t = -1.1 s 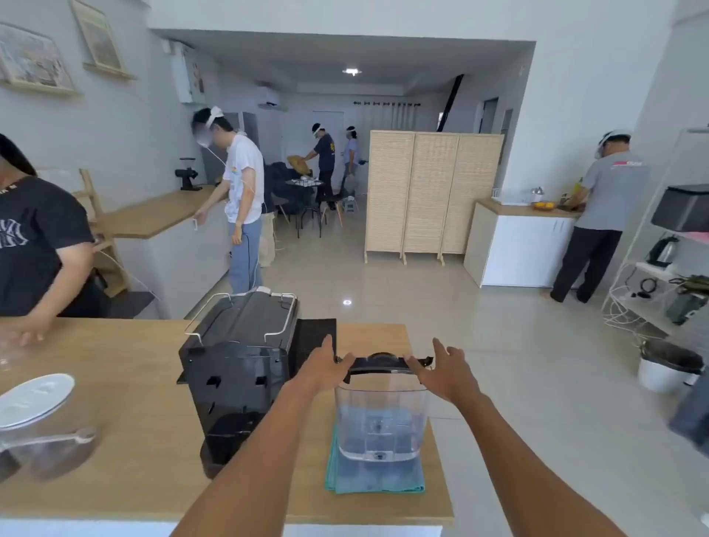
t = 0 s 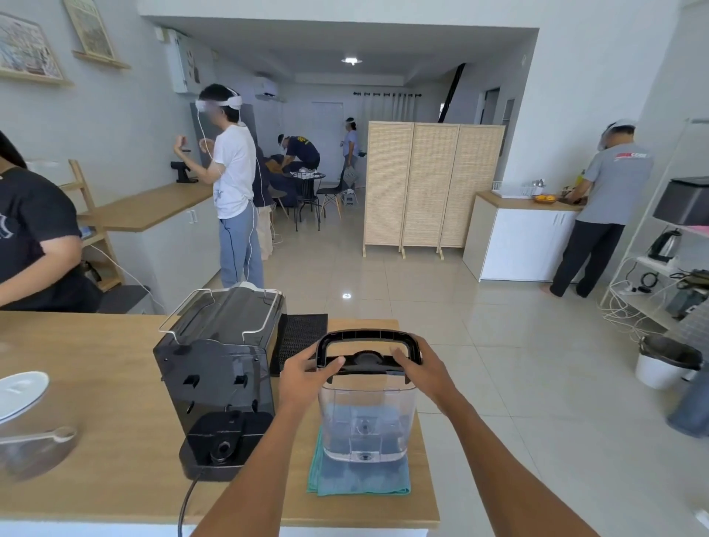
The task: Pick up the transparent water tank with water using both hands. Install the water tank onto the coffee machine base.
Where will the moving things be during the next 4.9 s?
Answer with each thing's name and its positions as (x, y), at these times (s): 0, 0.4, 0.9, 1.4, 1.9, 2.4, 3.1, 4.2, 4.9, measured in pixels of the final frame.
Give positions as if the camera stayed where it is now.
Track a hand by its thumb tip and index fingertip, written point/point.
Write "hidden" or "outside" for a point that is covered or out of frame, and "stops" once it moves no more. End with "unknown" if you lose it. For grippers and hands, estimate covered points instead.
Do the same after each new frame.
transparent water tank with black lid: (367, 405) (367, 406) (368, 406) (367, 411) (367, 409) (368, 407) (325, 409) (177, 390) (179, 398)
left hand: (344, 362)/(333, 343) (340, 362)/(325, 348) (337, 340)/(329, 332) (346, 369)/(337, 340) (359, 383)/(337, 348) (358, 401)/(337, 349) (309, 407)/(277, 347) (173, 382)/(151, 327) (178, 387)/(156, 335)
right hand: (392, 346)/(399, 336) (398, 329)/(394, 330) (397, 338)/(403, 326) (381, 371)/(404, 338) (381, 386)/(401, 346) (380, 400)/(400, 349) (340, 408)/(368, 342) (193, 381)/(253, 323) (197, 386)/(256, 335)

